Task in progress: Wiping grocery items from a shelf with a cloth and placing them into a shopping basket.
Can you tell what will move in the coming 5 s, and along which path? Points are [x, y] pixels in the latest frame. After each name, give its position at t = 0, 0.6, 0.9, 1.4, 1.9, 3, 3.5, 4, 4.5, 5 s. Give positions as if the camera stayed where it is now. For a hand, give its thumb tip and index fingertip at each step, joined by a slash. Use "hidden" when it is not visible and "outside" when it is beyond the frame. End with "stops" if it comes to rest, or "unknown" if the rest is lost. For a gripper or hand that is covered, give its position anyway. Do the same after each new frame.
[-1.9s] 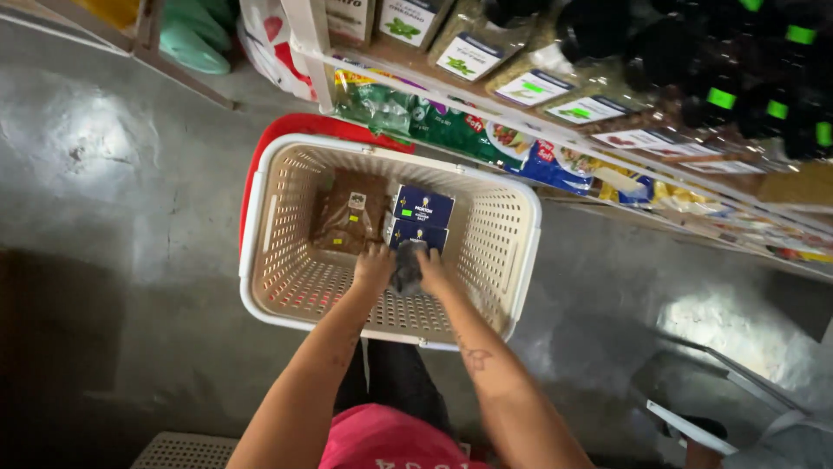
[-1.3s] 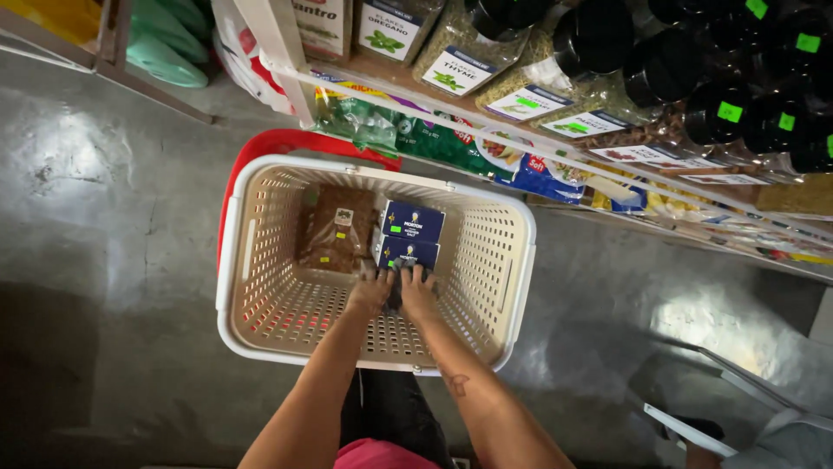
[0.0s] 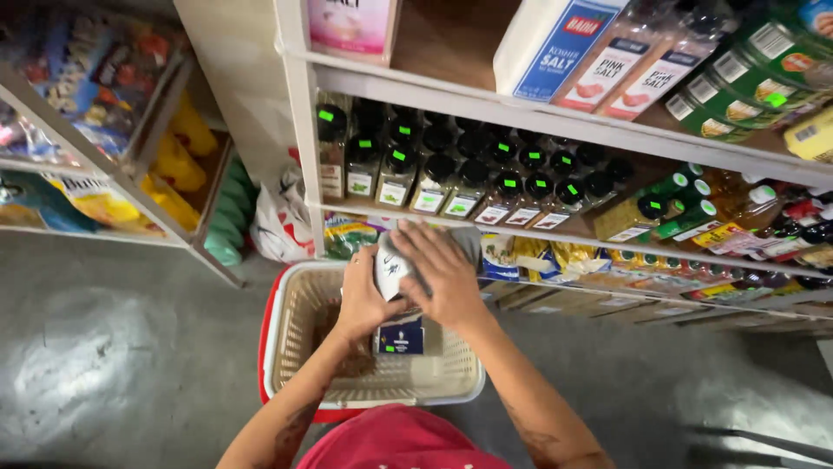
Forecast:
grey cleaning cloth: [449, 254] [463, 251] [499, 264] [472, 310] [463, 213] [463, 248] [457, 274] [465, 271] [466, 257] [488, 156]
navy Morton kosher salt box: [406, 271] [412, 272] [434, 271] [459, 254] [441, 276] [492, 249] [469, 232] [484, 224] [555, 191] [514, 54]
left hand: [417, 305]/[385, 251] [399, 248]/[387, 224] [413, 243]/[400, 222] [439, 247]/[417, 194] [411, 200]/[426, 199] [462, 278]/[436, 214] [449, 234]/[413, 194] [436, 209]/[410, 178] [493, 251]/[473, 98] [426, 107]/[408, 78]
right hand: [401, 277]/[396, 232] [434, 269]/[453, 229] [439, 274]/[451, 235] [503, 262]/[476, 252] [469, 224]/[466, 181] [443, 239]/[433, 208] [432, 300]/[432, 273] [457, 279]/[498, 244] [474, 248]/[498, 226] [503, 124]/[564, 80]

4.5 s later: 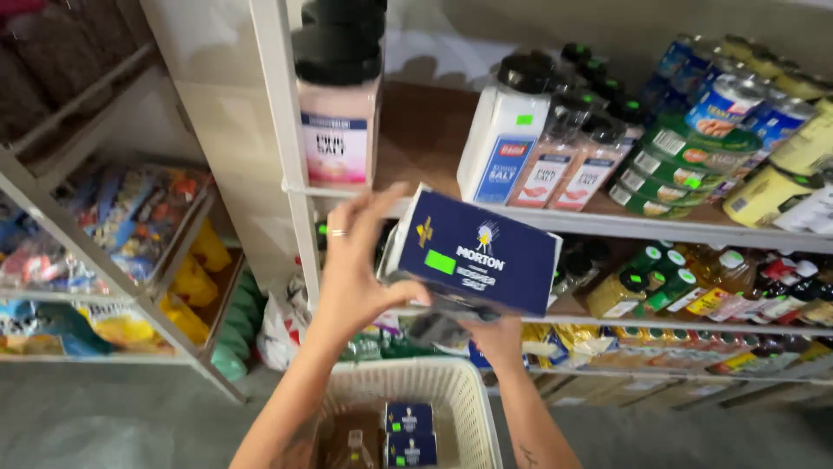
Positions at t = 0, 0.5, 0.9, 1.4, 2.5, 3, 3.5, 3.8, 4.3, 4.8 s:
grey cleaning cloth: [442, 326] [442, 235] [448, 225] [446, 231] [435, 229] [431, 228] [429, 222] [428, 222] [455, 222] [410, 446]
navy Morton kosher salt box: [474, 258] [418, 168] [422, 156] [424, 148] [422, 119] [418, 113] [416, 107] [415, 107] hidden hidden
navy Morton kosher salt box: [413, 451] [413, 451] [413, 451] [413, 451] [413, 451] [413, 451] [413, 451] [413, 451] [413, 451] [399, 434]
left hand: [435, 311]/[407, 196] [381, 203]/[363, 185] [399, 195]/[373, 168] [401, 193]/[384, 177] [396, 153]/[403, 158] [394, 152]/[400, 154] [393, 151]/[398, 152] [392, 153]/[397, 153] [429, 217]/[433, 191] [379, 442]/[381, 420]
right hand: [449, 317]/[468, 294] [451, 209]/[489, 172] [447, 205]/[479, 177] [456, 217]/[454, 197] [431, 183]/[430, 157] [429, 184]/[433, 135] [431, 184]/[432, 128] [432, 185]/[431, 127] [441, 226]/[448, 200] [411, 429]/[418, 412]

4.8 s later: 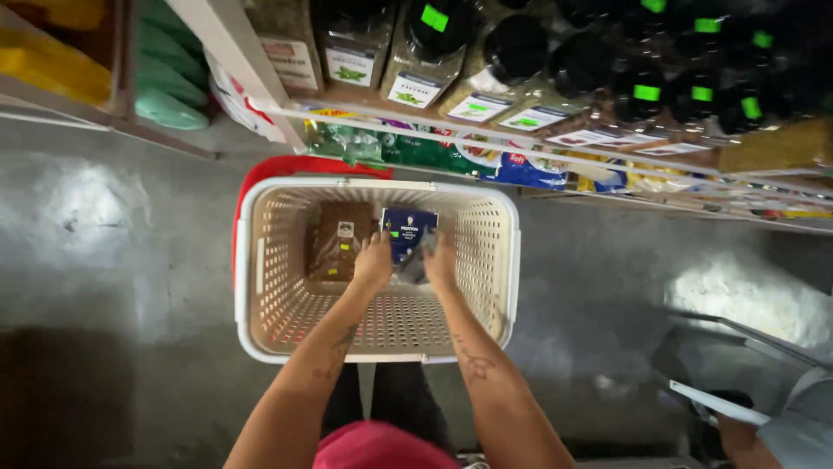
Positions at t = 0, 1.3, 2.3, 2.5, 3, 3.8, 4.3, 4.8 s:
grey cleaning cloth: [416, 262] [500, 201] [364, 315] [516, 246] [489, 317] [541, 238] [591, 203] [585, 208]
navy Morton kosher salt box: [406, 250] [420, 240] [431, 219] [436, 310] [556, 432] [533, 236] [449, 321] [456, 343]
left hand: [382, 254]/[385, 230] [411, 281]/[375, 223] [405, 187]/[349, 125] [434, 226]/[372, 138] [461, 232]/[402, 136] [495, 233]/[407, 22] [341, 122]/[438, 118] [343, 188]/[393, 64]
right hand: [420, 245]/[430, 227] [489, 240]/[494, 189] [328, 384]/[362, 275] [476, 288]/[571, 183] [526, 289]/[632, 256] [508, 221]/[500, 188] [585, 287]/[648, 114] [566, 213]/[585, 119]

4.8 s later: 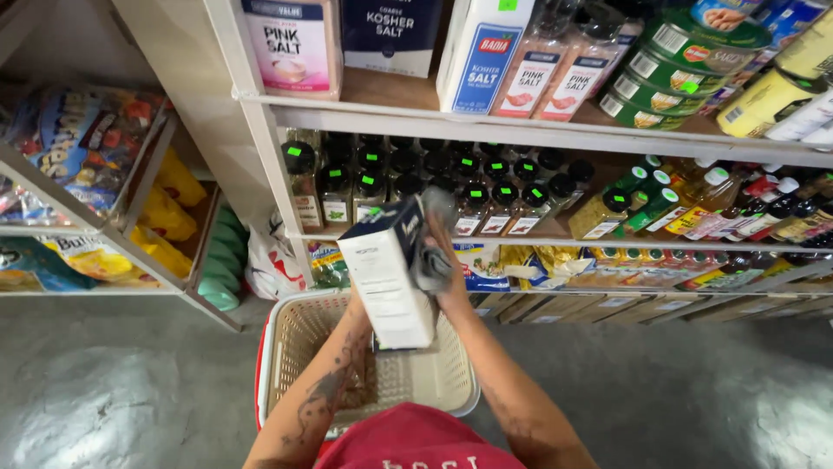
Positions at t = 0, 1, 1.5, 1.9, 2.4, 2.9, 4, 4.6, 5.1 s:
grey cleaning cloth: [433, 244] [487, 238] [510, 165] [492, 108] [490, 82] [525, 135] [417, 107] stops
navy Morton kosher salt box: [391, 278] [424, 250] [442, 238] [418, 151] [407, 117] [420, 55] [422, 28] stops
left hand: [351, 248]/[366, 219] [416, 252]/[384, 214] [379, 221]/[369, 148] [362, 163]/[345, 70] [366, 156]/[330, 50] [403, 108]/[310, 35] [383, 115]/[376, 95] [383, 117]/[387, 85] [382, 127]/[385, 85]
right hand: [426, 244]/[424, 217] [446, 261]/[493, 226] [461, 239]/[512, 194] [428, 205]/[483, 125] [448, 156]/[487, 84] [491, 129]/[536, 114] [419, 138]/[448, 99] [420, 138]/[445, 90] [418, 142]/[442, 93]

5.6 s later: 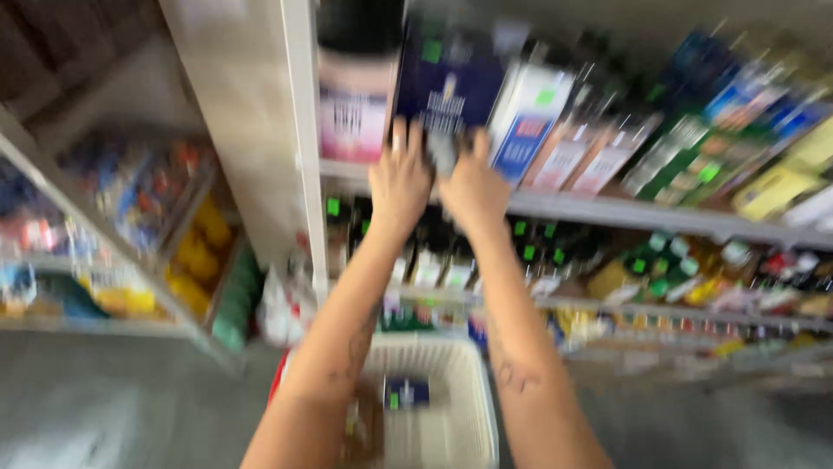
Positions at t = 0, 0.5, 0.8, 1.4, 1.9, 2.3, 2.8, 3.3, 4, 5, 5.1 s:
grey cleaning cloth: [441, 152] [402, 366] [397, 379] [392, 401] [384, 351] [455, 290] [450, 302] [481, 260] [482, 251] [521, 165] [512, 152]
navy Morton kosher salt box: [446, 94] hidden hidden hidden [440, 21] stops
navy Morton kosher salt box: [406, 392] [390, 391] [384, 391] [382, 403] [396, 359] [411, 327] [416, 315] [426, 317] [433, 316] [443, 161] [435, 151]
left hand: [416, 165]/[415, 127] [394, 371]/[391, 353] [369, 414]/[370, 378] [376, 426]/[374, 375] [412, 392]/[381, 345] [412, 351]/[368, 306] [399, 304]/[369, 277] [399, 315]/[374, 276] [408, 318]/[364, 264] [399, 170]/[371, 72] [396, 167]/[368, 86]
right hand: [444, 173]/[460, 147] [390, 367]/[410, 345] [390, 407]/[391, 369] [404, 421]/[399, 380] [385, 352]/[375, 330] [471, 294]/[470, 287] [415, 332]/[433, 329] [482, 291]/[476, 283] [484, 308]/[473, 299] [431, 252]/[458, 216] [435, 240]/[462, 207]

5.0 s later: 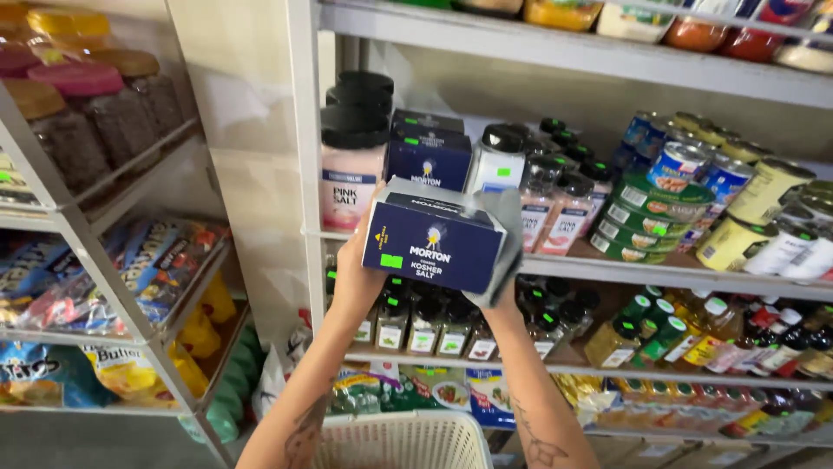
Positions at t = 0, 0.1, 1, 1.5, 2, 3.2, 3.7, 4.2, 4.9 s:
grey cleaning cloth: [501, 241] [493, 231] [478, 237] [449, 240] [434, 237] [427, 234] [499, 163] [508, 185] [501, 277]
navy Morton kosher salt box: [433, 238] [427, 232] [434, 204] [432, 204] [430, 195] [423, 191] [413, 197] stops
white Badia kosher salt jar with black lid: [497, 163] [497, 163] [497, 163] [497, 163] [497, 163] [497, 163] [497, 163] [545, 210] [612, 252]
left hand: [400, 246]/[378, 180] [397, 244]/[376, 189] [420, 246]/[385, 197] [411, 248]/[385, 221] [385, 230]/[384, 227] [379, 227]/[385, 228] [470, 174]/[480, 127] [486, 193]/[502, 135] [494, 249]/[476, 189]
right hand: [431, 319]/[453, 286] [434, 308]/[456, 277] [453, 253]/[470, 234] [462, 249]/[476, 230] [466, 242]/[465, 227] [454, 243]/[455, 229] [513, 185]/[509, 136] [523, 192]/[519, 155] [512, 239]/[504, 232]

